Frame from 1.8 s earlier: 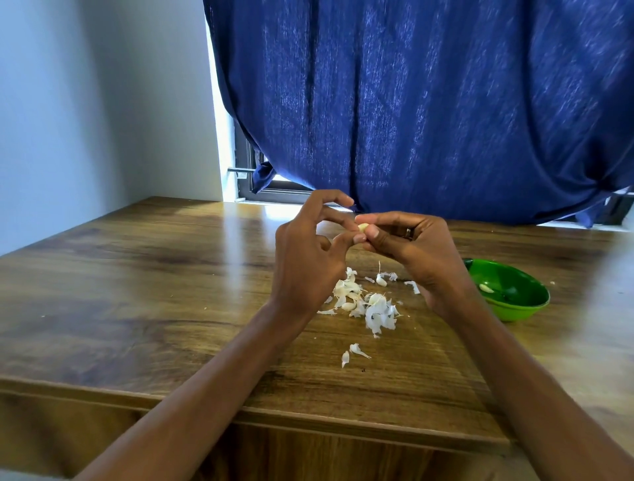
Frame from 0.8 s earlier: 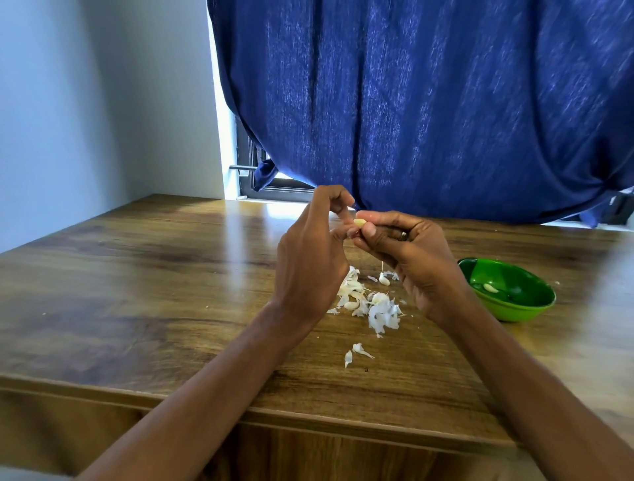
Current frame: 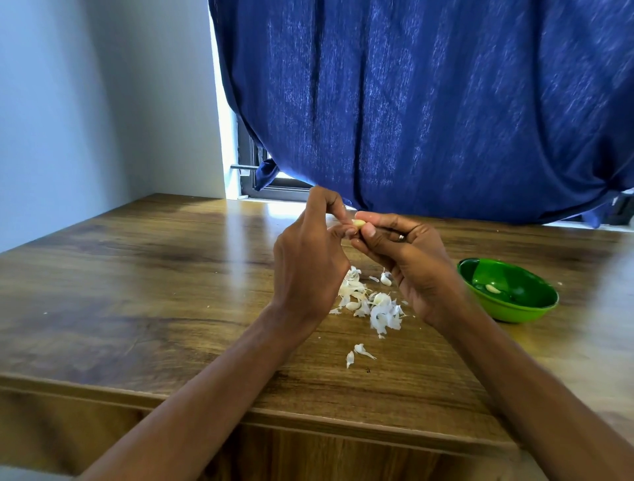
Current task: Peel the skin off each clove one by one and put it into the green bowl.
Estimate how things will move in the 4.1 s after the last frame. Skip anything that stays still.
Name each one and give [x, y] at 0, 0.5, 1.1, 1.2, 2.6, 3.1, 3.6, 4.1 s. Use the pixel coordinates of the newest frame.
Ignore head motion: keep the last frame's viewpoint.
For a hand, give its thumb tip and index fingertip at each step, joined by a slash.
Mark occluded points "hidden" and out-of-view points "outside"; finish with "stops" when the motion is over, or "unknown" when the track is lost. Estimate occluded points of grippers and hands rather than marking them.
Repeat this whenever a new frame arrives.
small pale garlic clove: [359, 223] [353, 225] [356, 218] [357, 218] [358, 224] [362, 225] [368, 219] [386, 205]
left hand: [339, 224]/[335, 212] [336, 230]/[336, 222] [344, 223]/[345, 194] [352, 220]/[345, 194] [355, 225]/[351, 213] [347, 228]/[352, 210] [350, 229]/[353, 201] [367, 234]/[357, 208]
right hand: [366, 235]/[358, 218] [364, 233]/[353, 218] [369, 224]/[360, 211] [369, 224]/[360, 213] [368, 223]/[362, 216] [364, 228]/[360, 215] [373, 223]/[372, 215] [393, 207]/[385, 201]

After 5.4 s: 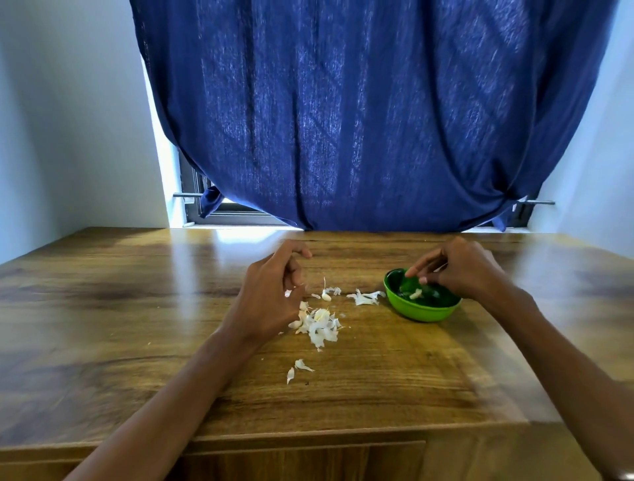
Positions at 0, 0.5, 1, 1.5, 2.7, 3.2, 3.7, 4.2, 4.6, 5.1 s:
garlic clove with pointed tip: [326, 296] [326, 296] [317, 289] [314, 274] [301, 268] [297, 273] [304, 266] [308, 261] [312, 259] [304, 264]
left hand: [307, 287]/[311, 258] [307, 282]/[308, 258] [296, 286]/[312, 262] [298, 274]/[313, 259] [309, 265]/[300, 265] [296, 265]/[298, 265] [291, 255]/[297, 254] [286, 255]/[299, 250] [293, 262]/[309, 252] [299, 261]/[296, 260]
right hand: [419, 279]/[411, 276] [349, 274]/[339, 273] [320, 293]/[318, 289] [318, 275]/[313, 256] [302, 279]/[302, 269] [297, 281]/[297, 278] [302, 277]/[299, 272] [311, 268]/[304, 265] [318, 260]/[303, 265] [309, 267]/[302, 263]

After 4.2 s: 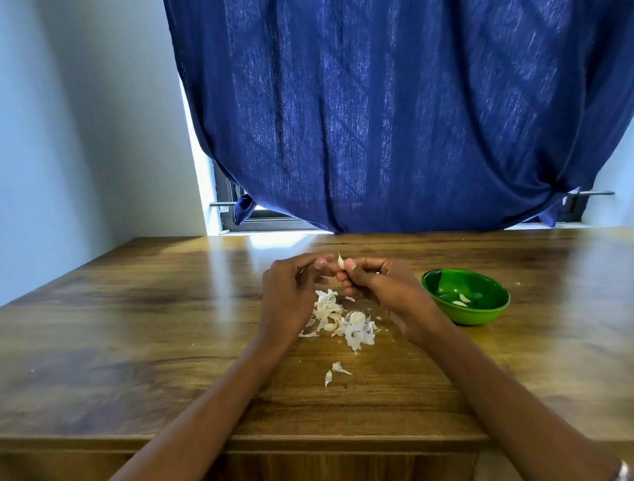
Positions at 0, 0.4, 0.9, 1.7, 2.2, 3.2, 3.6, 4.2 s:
left hand: [318, 258]/[331, 253] [325, 265]/[341, 254] [332, 264]/[329, 262] [336, 260]/[339, 267] [329, 252]/[330, 258] [324, 255]/[324, 251] [327, 258]/[325, 254] [325, 259]/[327, 255]
right hand: [345, 270]/[337, 268] [351, 262]/[336, 267] [342, 269]/[335, 265] [328, 270]/[332, 270] [328, 265]/[332, 255] [336, 264]/[335, 253] stops

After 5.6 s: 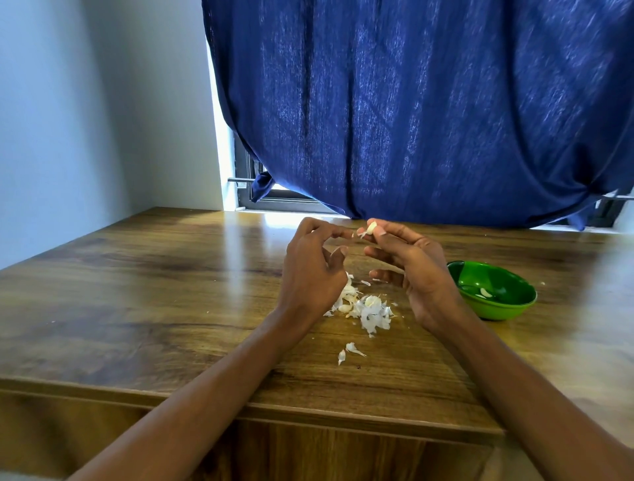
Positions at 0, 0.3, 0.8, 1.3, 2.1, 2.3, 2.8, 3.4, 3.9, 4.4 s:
garlic clove with pointed tip: [371, 228] [364, 232] [366, 234] [369, 231] [362, 240] [362, 241] [364, 242] [364, 243] [359, 245] [356, 243]
left hand: [344, 246]/[351, 232] [358, 239]/[354, 235] [356, 241]/[353, 240] [345, 250]/[353, 239] [347, 256]/[356, 256] [339, 271]/[360, 250] [342, 269]/[357, 258] [351, 266]/[356, 256] [352, 248]/[355, 244] [350, 246]/[354, 242]
right hand: [374, 229]/[369, 223] [368, 233]/[363, 226] [369, 237]/[363, 233] [374, 233]/[366, 231] [367, 240]/[364, 233] [369, 243]/[365, 233] [370, 244]/[367, 234] [368, 245]/[367, 235] [363, 247]/[362, 239] [360, 251]/[359, 239]

